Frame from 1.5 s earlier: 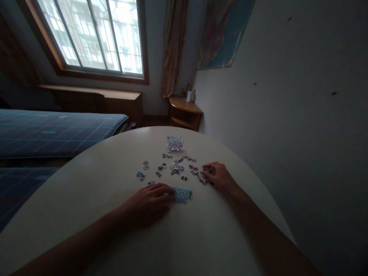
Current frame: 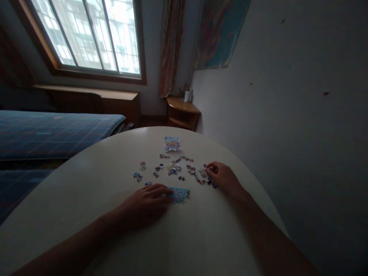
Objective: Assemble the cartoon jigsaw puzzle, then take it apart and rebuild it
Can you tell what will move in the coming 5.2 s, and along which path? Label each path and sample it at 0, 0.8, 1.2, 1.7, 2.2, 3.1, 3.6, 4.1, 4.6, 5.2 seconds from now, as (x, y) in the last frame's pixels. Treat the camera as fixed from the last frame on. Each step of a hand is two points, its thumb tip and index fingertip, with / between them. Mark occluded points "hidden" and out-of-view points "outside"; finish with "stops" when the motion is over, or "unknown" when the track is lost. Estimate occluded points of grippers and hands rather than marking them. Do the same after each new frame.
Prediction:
left hand: (164, 207)/(174, 203) (157, 190)/(161, 192) (151, 190)/(149, 196) (154, 187)/(163, 180) (156, 188)/(163, 181) (155, 189)/(165, 180) (149, 181)/(145, 165) (132, 174)/(134, 163) (141, 171)/(144, 171) (144, 172)/(147, 170)
right hand: (206, 169)/(207, 169) (195, 169)/(197, 159) (191, 179)/(198, 166) (180, 188)/(174, 173) (186, 177)/(182, 169) (187, 176)/(189, 166) (188, 177)/(194, 162) (195, 174)/(194, 161) (203, 170)/(204, 163) (205, 175)/(203, 175)

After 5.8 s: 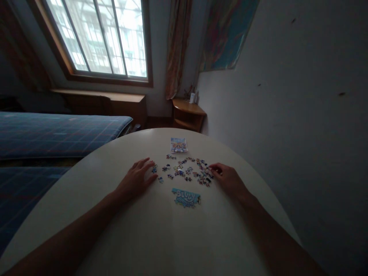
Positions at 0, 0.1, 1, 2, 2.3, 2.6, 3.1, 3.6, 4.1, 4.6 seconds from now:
left hand: (155, 175)/(155, 165) (156, 176)/(155, 165) (152, 173)/(154, 162) (153, 173)/(154, 163) (152, 173)/(153, 163) (152, 173)/(153, 163) (153, 178)/(154, 165) (156, 183)/(161, 179) (156, 184)/(161, 179) (158, 185)/(164, 183)
right hand: (212, 170)/(208, 168) (214, 169)/(211, 168) (213, 176)/(210, 174) (214, 175)/(214, 176) (214, 175)/(212, 175) (212, 171)/(208, 169) (201, 174)/(199, 169) (201, 173)/(197, 169) (201, 173)/(197, 169) (198, 176)/(195, 171)

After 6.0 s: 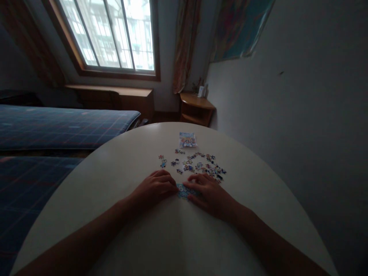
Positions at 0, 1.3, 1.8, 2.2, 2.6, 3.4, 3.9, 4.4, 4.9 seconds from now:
dark multicolored puzzle piece: hidden hidden hidden hidden hidden hidden (203, 169) (195, 178) (190, 181)
left hand: (177, 192)/(178, 193) (172, 192)/(176, 189) (161, 175)/(165, 175) (172, 185)/(180, 174) (172, 187)/(179, 176) (171, 189)/(177, 178) (170, 190)/(178, 179) stops
right hand: (189, 197)/(183, 185) (189, 199)/(182, 188) (190, 191)/(185, 178) (190, 188)/(188, 173) (192, 186)/(189, 173) (200, 178)/(196, 163) (204, 172)/(199, 165) (197, 178)/(195, 176) (193, 182)/(191, 181)

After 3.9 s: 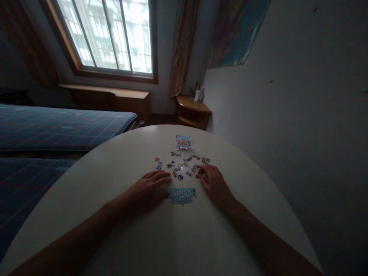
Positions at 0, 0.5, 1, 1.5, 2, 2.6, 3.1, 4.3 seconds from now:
dark multicolored puzzle piece: (198, 171) (190, 180) (185, 183) (171, 203) (172, 204) (173, 206) stops
left hand: (166, 192)/(173, 181) (166, 192)/(174, 181) (167, 192)/(175, 183) (168, 194)/(177, 187) (169, 202)/(178, 184) (168, 205)/(177, 185) (165, 193)/(174, 179) (159, 178)/(164, 170)
right hand: (199, 175)/(194, 167) (192, 180)/(191, 178) (189, 184)/(187, 183) (175, 206)/(173, 200) (178, 207)/(175, 200) (178, 207)/(174, 200) (177, 207)/(174, 200) (179, 202)/(176, 182)

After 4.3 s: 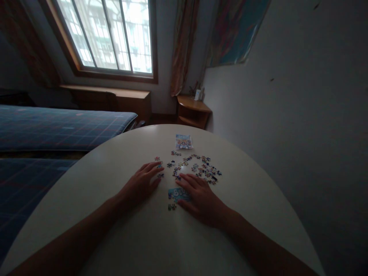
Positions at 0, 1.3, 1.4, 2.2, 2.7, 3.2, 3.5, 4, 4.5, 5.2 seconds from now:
small blue patterned puzzle piece: hidden (196, 175) (196, 175) (193, 177) (183, 185) (178, 191) (174, 195) (174, 196) (172, 198) hidden
left hand: (159, 177)/(164, 169) (159, 177)/(164, 171) (159, 178)/(164, 171) (165, 179)/(172, 175) (176, 192)/(182, 188) (173, 192)/(173, 193) (170, 194)/(171, 195) (172, 196)/(171, 196) (170, 194)/(171, 188) (170, 199)/(174, 194)
right hand: (179, 201)/(176, 181) (201, 174)/(197, 169) (200, 174)/(197, 169) (195, 175)/(195, 171) (183, 187)/(183, 187) (182, 196)/(181, 189) (182, 201)/(179, 196) (182, 200)/(179, 194) (182, 201)/(178, 193) (181, 213)/(171, 202)

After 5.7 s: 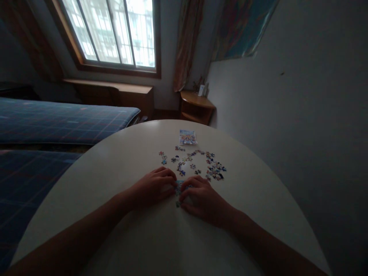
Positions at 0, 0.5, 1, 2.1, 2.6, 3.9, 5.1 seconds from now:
dark multicolored puzzle piece: (179, 203) (175, 197) (176, 196) (177, 196) (177, 196) hidden hidden
left hand: (174, 191)/(177, 189) (174, 189)/(178, 189) (173, 194)/(177, 189) (176, 195)/(178, 189) (175, 193)/(177, 189) (174, 198)/(180, 188) (174, 199)/(180, 188)
right hand: (182, 206)/(180, 203) (178, 199)/(177, 196) (179, 199)/(181, 199) (216, 171)/(215, 170) (214, 173)/(214, 172) (212, 171)/(210, 171) (211, 174)/(209, 174)

